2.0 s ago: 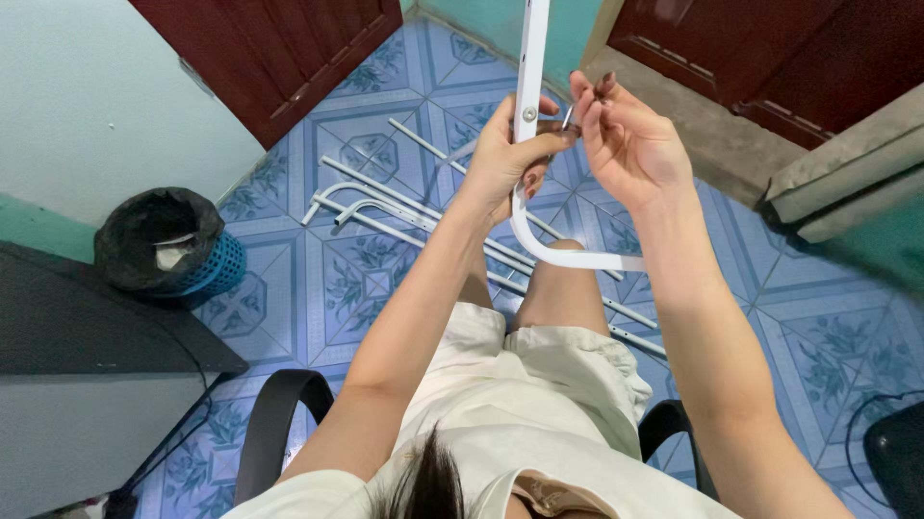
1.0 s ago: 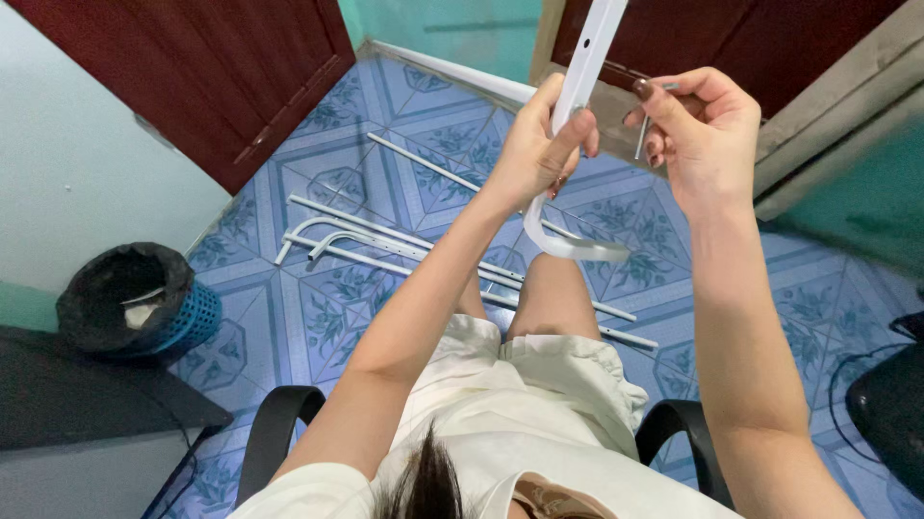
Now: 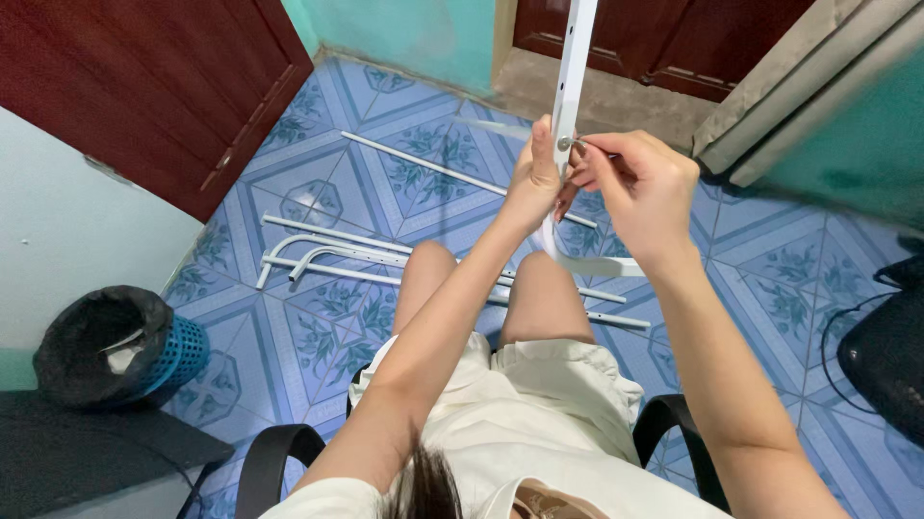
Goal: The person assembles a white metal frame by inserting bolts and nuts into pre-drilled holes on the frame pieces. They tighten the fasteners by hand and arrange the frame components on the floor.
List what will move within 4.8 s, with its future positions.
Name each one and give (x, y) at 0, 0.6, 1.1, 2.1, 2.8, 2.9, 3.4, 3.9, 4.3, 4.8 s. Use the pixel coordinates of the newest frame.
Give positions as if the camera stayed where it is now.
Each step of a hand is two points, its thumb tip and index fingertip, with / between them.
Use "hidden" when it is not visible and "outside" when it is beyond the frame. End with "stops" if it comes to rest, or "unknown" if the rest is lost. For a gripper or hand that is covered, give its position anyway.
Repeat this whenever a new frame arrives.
white metal frame with curved end and crossbar: (564, 127) (562, 128) (558, 129) (563, 139) (571, 142) (569, 143) (577, 145) (572, 137) (569, 136) (577, 140)
small silver hex key: (580, 141) (598, 148) (609, 146) (569, 156) (575, 158) (578, 161) (581, 166) (585, 158) (592, 155) (599, 125)
left hand: (533, 128)/(573, 144) (550, 133)/(569, 151) (547, 135)/(566, 159) (526, 135)/(571, 173) (530, 137)/(572, 165) (527, 139)/(572, 165) (536, 136)/(576, 169) (574, 143)/(580, 158) (577, 147)/(574, 150) (556, 145)/(579, 160)
right hand: (593, 151)/(588, 144) (606, 155)/(603, 149) (621, 154)/(619, 148) (578, 164)/(577, 156) (580, 162)/(584, 162) (583, 162)/(585, 162) (587, 168)/(596, 167) (592, 166)/(592, 183) (608, 158)/(608, 164) (586, 137)/(587, 106)

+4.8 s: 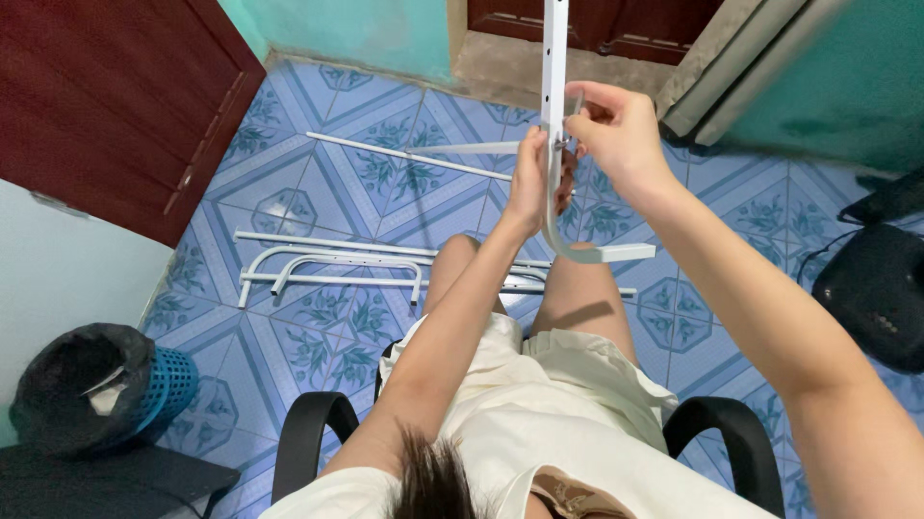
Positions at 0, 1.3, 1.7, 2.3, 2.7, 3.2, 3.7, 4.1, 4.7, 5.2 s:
white metal frame with curved end and crossbar: (554, 127) (549, 122) (535, 126) (534, 124) (539, 118) (542, 127) (538, 127) (542, 129) stops
small silver hex key: (576, 110) (555, 164) (565, 160) (558, 126) (555, 137) (551, 153) (573, 154) (566, 134) (570, 148) (574, 159)
left hand: (534, 133)/(558, 147) (512, 114)/(548, 136) (555, 129)/(542, 134) (548, 136)/(539, 141) (505, 123)/(550, 141) (499, 124)/(547, 136) (559, 136)/(543, 138) (559, 143)/(549, 144) (513, 135)/(545, 140) (524, 135)/(547, 150)
right hand: (565, 123)/(562, 92) (535, 171)/(554, 150) (568, 169)/(569, 164) (563, 108)/(569, 88) (548, 117)/(541, 82) (539, 189)/(537, 172) (589, 162)/(589, 155) (571, 111)/(575, 97) (534, 178)/(537, 164) (593, 171)/(594, 161)

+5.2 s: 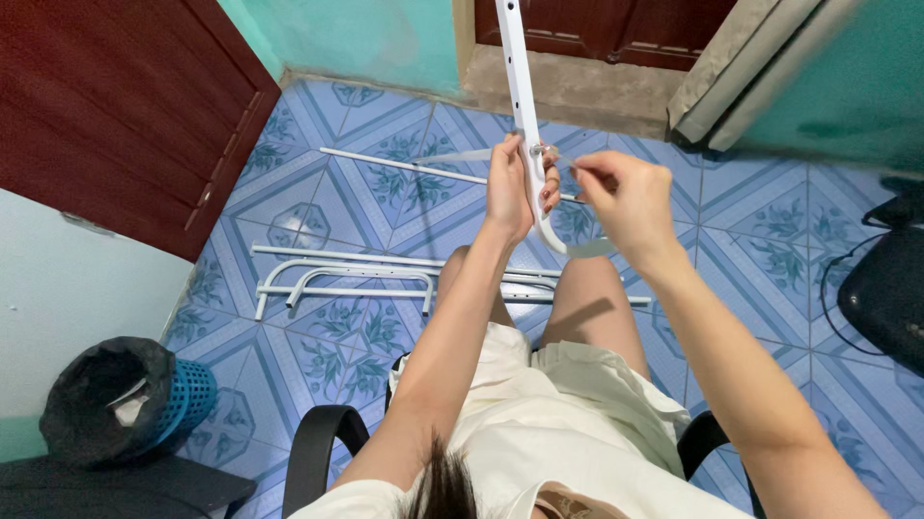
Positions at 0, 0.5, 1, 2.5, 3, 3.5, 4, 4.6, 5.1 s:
small silver hex key: (560, 159) (552, 161) (542, 164) hidden (547, 161) (566, 146) (569, 153) (572, 161) (569, 146)
left hand: (511, 138)/(534, 150) (506, 141)/(546, 143) (503, 140)/(541, 144) (524, 148)/(539, 148) (524, 144)/(537, 150) (530, 143)/(537, 156) (518, 145)/(547, 147) (527, 141)/(536, 152) (525, 139)/(535, 153)
right hand: (580, 170)/(580, 159) (532, 132)/(523, 105) (538, 195)/(535, 181) (543, 156)/(518, 116) (533, 193)/(535, 172) (592, 134)/(587, 127) (528, 170)/(521, 151) (594, 177)/(596, 166) (595, 147)/(591, 135)

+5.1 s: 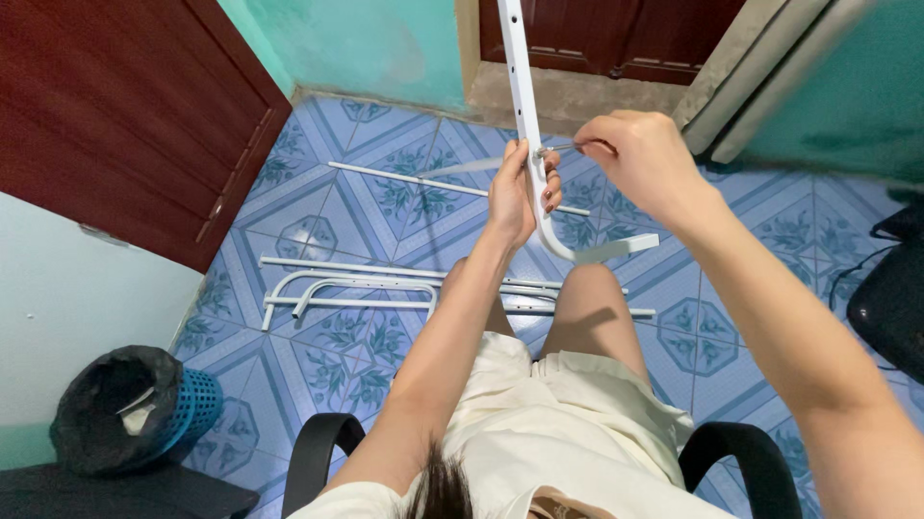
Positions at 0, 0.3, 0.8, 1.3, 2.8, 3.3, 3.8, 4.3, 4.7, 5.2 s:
white metal frame with curved end and crossbar: (531, 138) (538, 137) (549, 143) (552, 149) (550, 154) (554, 170) (562, 180) (559, 185) (584, 174) (711, 227)
small silver hex key: (563, 147) (566, 153) (571, 161) (568, 165) hidden hidden (588, 375) (574, 384) (628, 283) (726, 279)
left hand: (520, 142)/(531, 155) (527, 144)/(541, 154) (542, 151)/(550, 162) (542, 153)/(549, 166) (545, 155)/(549, 167) (553, 169)/(551, 179) (564, 182)/(559, 191) (560, 191)/(559, 199) (586, 183)/(584, 190) (701, 231)/(708, 242)
right hand: (589, 146)/(584, 135) (550, 157)/(574, 161) (579, 143)/(587, 173) (578, 159)/(572, 182) (601, 358)/(601, 362) (583, 399)/(580, 403) (578, 378)/(593, 379) (579, 371)/(586, 378) (639, 282)/(644, 282) (737, 295)/(729, 295)

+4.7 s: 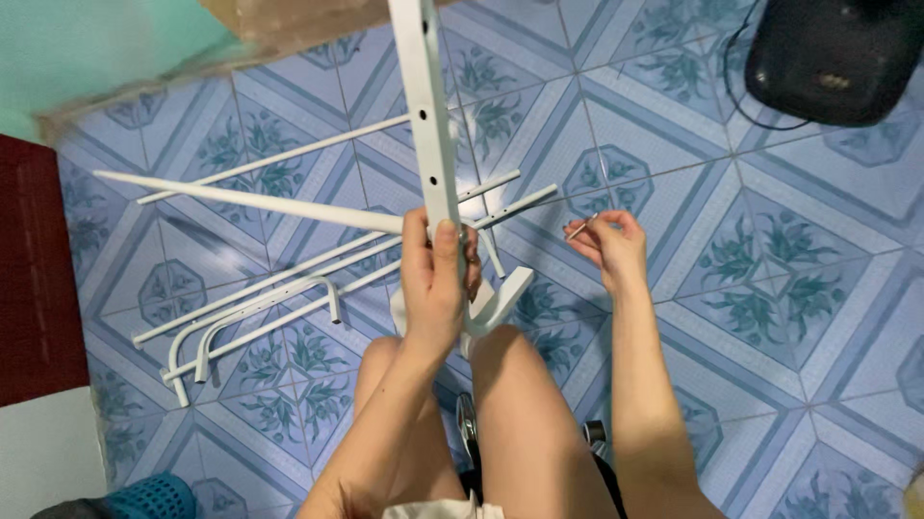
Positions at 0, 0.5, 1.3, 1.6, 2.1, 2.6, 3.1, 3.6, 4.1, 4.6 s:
white metal frame with curved end and crossbar: (440, 205) (691, 443) outside (559, 518) (511, 434) (399, 403) outside outside outside outside
small silver hex key: (580, 228) (752, 508) outside outside outside (449, 481) outside outside outside outside
left hand: (448, 226)/(455, 223) (676, 478)/(691, 440) outside outside/(582, 510) (500, 454)/(532, 450) (391, 423)/(430, 416) outside/(252, 517) outside outside outside
right hand: (593, 221)/(598, 217) outside/(763, 515) outside outside outside (455, 491)/(474, 480) outside outside outside outside

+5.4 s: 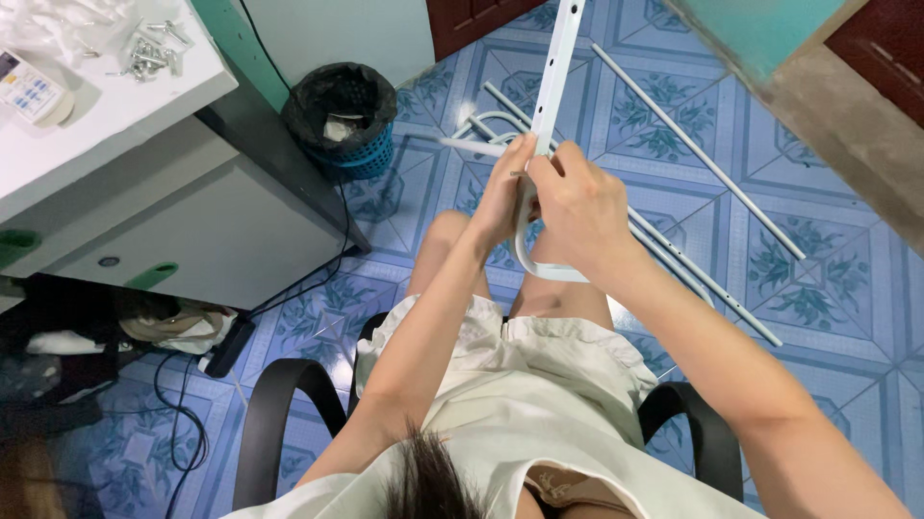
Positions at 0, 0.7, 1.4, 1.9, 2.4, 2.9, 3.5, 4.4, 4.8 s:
white metal frame with curved end and crossbar: (541, 136) (545, 129) (557, 123) (565, 129) (552, 117) (546, 105) (550, 123) (546, 112) (541, 109)
small silver hex key: (517, 174) (587, 137) (550, 154) (570, 145) (568, 154) (571, 137) (572, 133) hidden hidden
left hand: (523, 138)/(539, 159) (519, 109)/(551, 148) (535, 118)/(566, 147) (573, 165)/(573, 139) (570, 154)/(560, 119) (552, 108)/(545, 126) (572, 138)/(551, 142) (518, 113)/(558, 144) (512, 108)/(558, 137)
right hand: (541, 177)/(545, 176) (583, 139)/(593, 147) (570, 156)/(565, 148) (583, 158)/(579, 150) (569, 178)/(581, 125) (583, 151)/(577, 132) (589, 134)/(579, 127) (555, 136)/(581, 137) (551, 129)/(575, 143)

